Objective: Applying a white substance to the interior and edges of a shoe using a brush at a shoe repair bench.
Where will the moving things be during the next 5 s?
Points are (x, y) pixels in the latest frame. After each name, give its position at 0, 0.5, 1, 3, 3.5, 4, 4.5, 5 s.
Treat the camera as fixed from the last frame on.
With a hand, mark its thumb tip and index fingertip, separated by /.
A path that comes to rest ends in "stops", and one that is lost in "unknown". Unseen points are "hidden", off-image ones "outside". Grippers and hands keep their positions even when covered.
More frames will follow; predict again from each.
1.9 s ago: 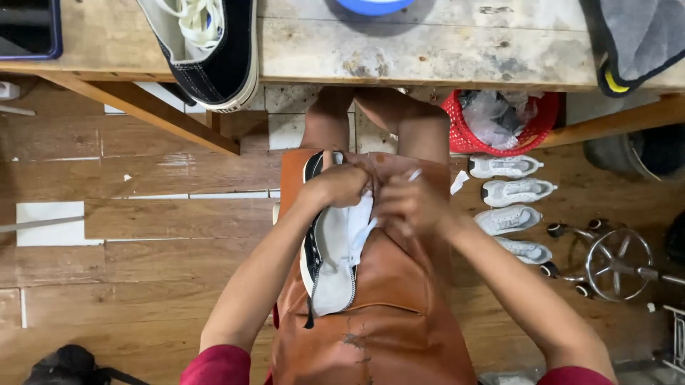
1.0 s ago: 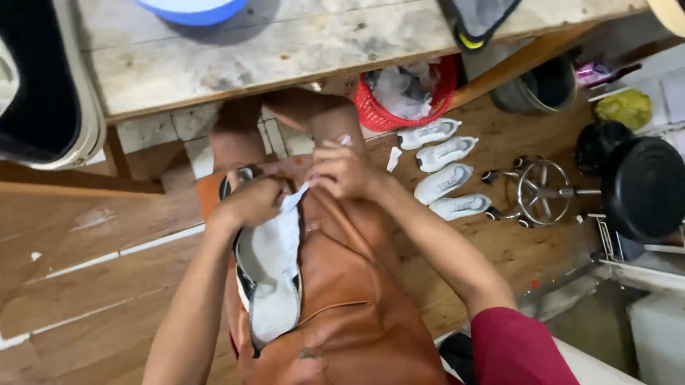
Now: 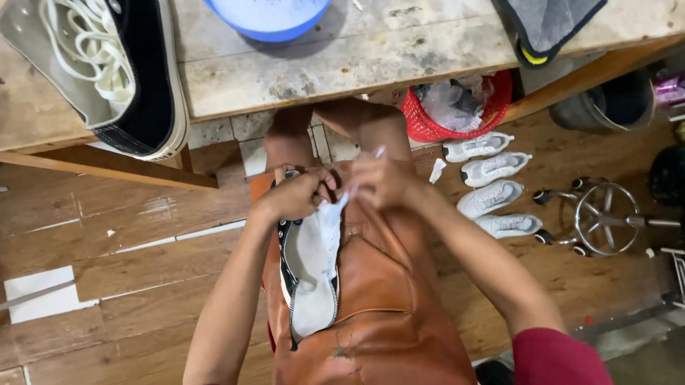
black unlaced canvas sneaker: (309, 252) (310, 252) (307, 254) (321, 275) (310, 263) (310, 265) (313, 262) (312, 237)
white toothbrush: (359, 182) (361, 197) (376, 203) hidden (394, 236) (346, 181) (375, 192) (387, 211)
left hand: (320, 202)/(329, 194) (322, 201)/(331, 193) (320, 203)/(329, 191) (369, 245)/(380, 249) (373, 226)/(380, 211) (386, 302)/(376, 298) (335, 270)/(352, 264) (331, 259)/(334, 250)
right hand: (347, 200)/(350, 200) (353, 219)/(356, 223) (371, 205)/(373, 215) unknown

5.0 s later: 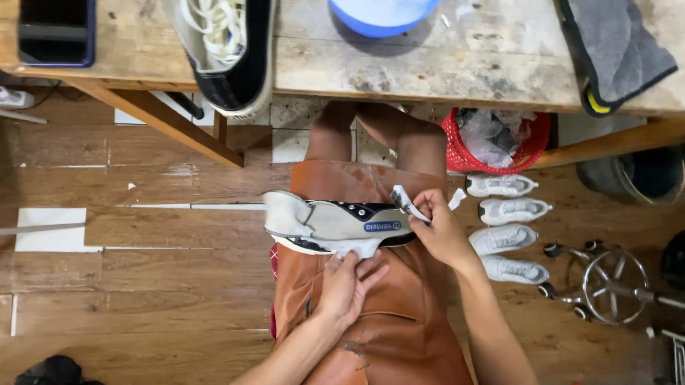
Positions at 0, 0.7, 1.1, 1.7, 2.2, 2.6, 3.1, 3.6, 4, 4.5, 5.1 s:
white toothbrush: (421, 216) outside outside (416, 208) (399, 228) (409, 228) (418, 220) (410, 221) (407, 233) (415, 235) (416, 241)
right hand: (413, 217)/(417, 207) outside outside (398, 218)/(407, 213) (387, 236)/(395, 242) (393, 232)/(401, 235) (403, 226)/(408, 225) (397, 223)/(403, 229) (394, 236)/(400, 240) (402, 236)/(404, 240) (400, 242)/(403, 248)

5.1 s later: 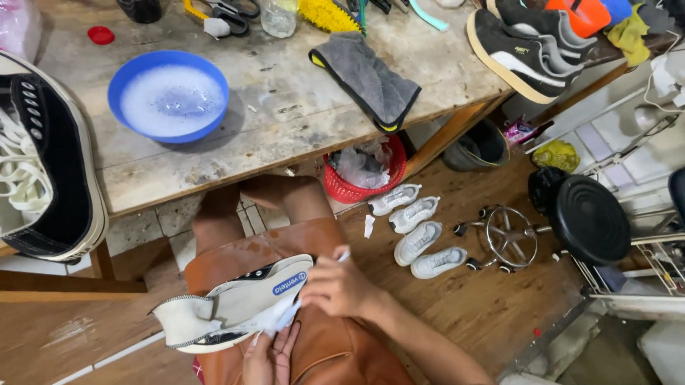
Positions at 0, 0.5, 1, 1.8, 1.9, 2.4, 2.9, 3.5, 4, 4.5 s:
white toothbrush: (312, 287) (307, 297) (307, 306) (317, 280) (308, 303) (304, 307) (310, 310) (321, 309) (281, 313) (310, 305)
left hand: (272, 329)/(267, 311) (271, 332)/(268, 308) (274, 330)/(276, 311) (273, 330)/(275, 314) (276, 331)/(277, 316) (275, 325)/(277, 313) (285, 330)/(282, 312) stops
right hand: (298, 295)/(304, 299) (295, 301)/(301, 303) (298, 309)/(302, 310) (303, 287)/(309, 286) (294, 313)/(298, 312) (289, 312)/(293, 313) (297, 313)/(299, 312) (311, 314)/(313, 313) (265, 319)/(271, 320) (291, 312)/(297, 312)

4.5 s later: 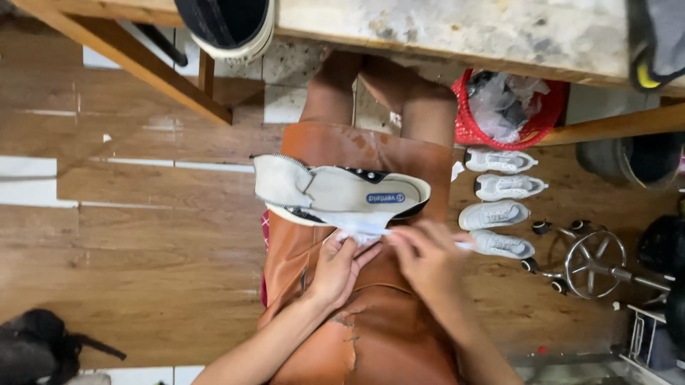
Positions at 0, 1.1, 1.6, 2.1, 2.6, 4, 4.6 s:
white toothbrush: (412, 237) (426, 220) (418, 214) (422, 218) (424, 219) (417, 221) (373, 223)
left hand: (362, 240)/(367, 220) (360, 243)/(368, 222) (355, 247)/(363, 230) (356, 247)/(361, 228) (361, 244)/(367, 222) (357, 241)/(364, 220) (337, 239)/(343, 227)
right hand: (390, 234)/(395, 236) (413, 221)/(415, 223) (401, 215)/(408, 221) (408, 218)/(410, 221) (407, 219)/(412, 223) (402, 224)/(408, 225) (360, 229)/(359, 226)

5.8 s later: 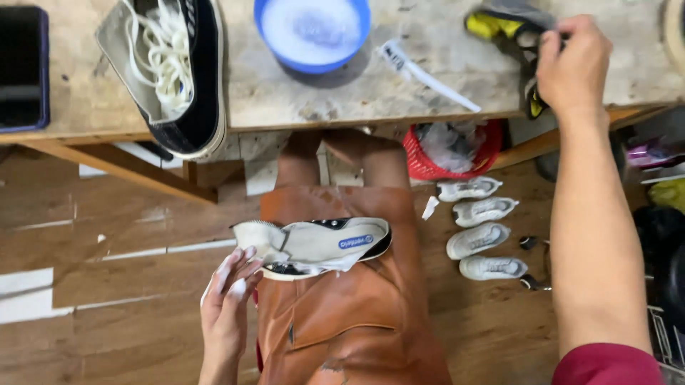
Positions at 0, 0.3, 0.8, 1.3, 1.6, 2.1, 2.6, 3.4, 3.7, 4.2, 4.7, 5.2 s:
grey and yellow microfiber cloth: (519, 37) outside (349, 310) (342, 257) (337, 264) (336, 264) (334, 263) (326, 264) (331, 262) (341, 259) (351, 263) (360, 288)
left hand: (241, 283)/(238, 255) (236, 277)/(234, 247) (337, 305)/(339, 255) (332, 291)/(321, 259) (321, 271)/(314, 255) (331, 270)/(314, 262) (326, 275)/(310, 264) (324, 276)/(315, 255) (330, 284)/(320, 254) (340, 272)/(333, 254) (335, 295)/(319, 243) (321, 274)/(339, 258)
right hand: (553, 33)/(559, 29) outside (381, 321)/(356, 268) (353, 300)/(359, 267) (334, 279)/(346, 253) (349, 266)/(346, 253) (327, 274)/(322, 263) (323, 266)/(330, 255) (334, 272)/(343, 259) (376, 275)/(370, 234) (354, 231)/(348, 226) (402, 247)/(400, 236)

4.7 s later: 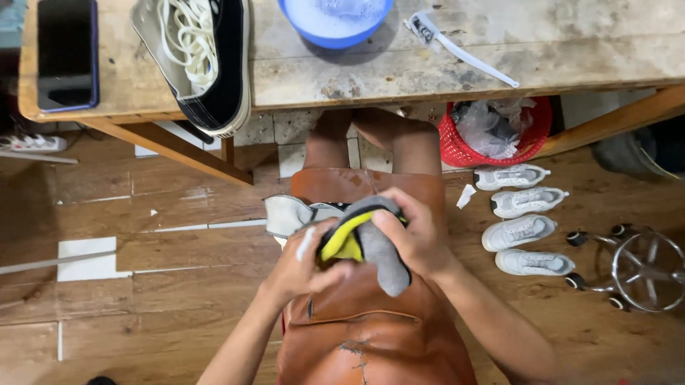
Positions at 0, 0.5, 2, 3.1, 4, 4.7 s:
black unlaced canvas sneaker: (332, 214) (332, 214) (344, 221) (337, 226) (344, 247) (329, 220)
grey and yellow microfiber cloth: (366, 241) (373, 266) (349, 237) (376, 231) (437, 265) (355, 251)
left hand: (351, 273)/(338, 221) (339, 252)/(359, 238) (319, 218)/(318, 204) (327, 237)/(326, 238) (343, 277)/(338, 278) (300, 245)/(287, 222)
right hand: (371, 209)/(366, 205) (418, 226)/(417, 215) (355, 264)/(343, 247) (381, 254)/(370, 240) (440, 301)/(450, 284) (370, 271)/(353, 255)

